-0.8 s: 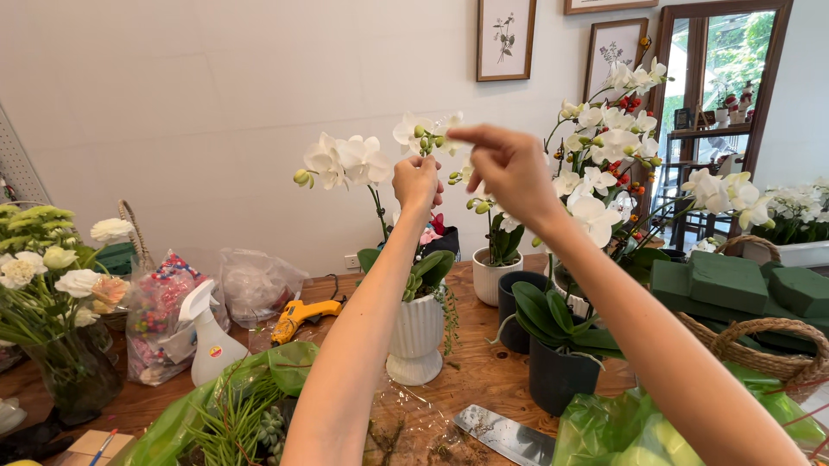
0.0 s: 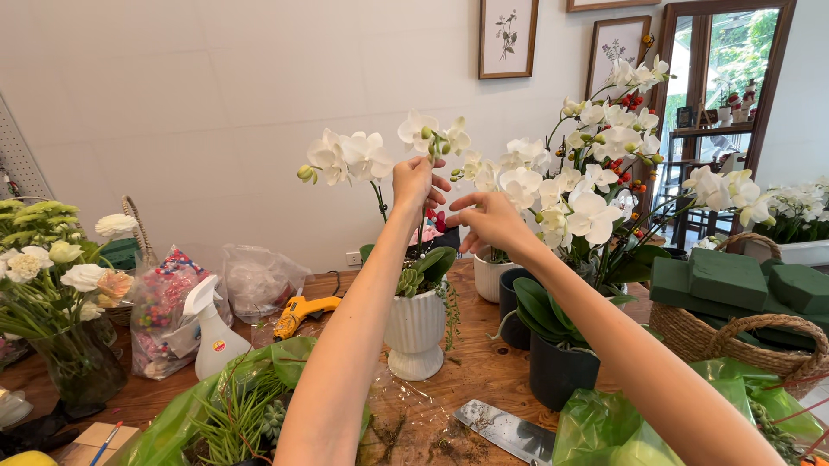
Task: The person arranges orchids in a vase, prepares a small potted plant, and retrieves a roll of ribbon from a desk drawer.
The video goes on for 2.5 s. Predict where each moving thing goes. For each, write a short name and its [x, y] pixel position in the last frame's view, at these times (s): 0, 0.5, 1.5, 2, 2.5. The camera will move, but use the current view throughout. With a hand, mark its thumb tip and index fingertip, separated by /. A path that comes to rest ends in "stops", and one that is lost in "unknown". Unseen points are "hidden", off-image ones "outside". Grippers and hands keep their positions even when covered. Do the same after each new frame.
thin wire string of fairy lights: [440, 217] [434, 202] [430, 208] [442, 170] [477, 133]
left hand: [437, 154]/[449, 160] [445, 145]/[455, 149] [429, 139]/[442, 150] [420, 136]/[436, 146] [423, 134]/[442, 151]
right hand: [462, 222]/[450, 209] [455, 197]/[468, 170] [441, 219]/[430, 195] [450, 154]/[448, 162] [479, 91]/[468, 79]

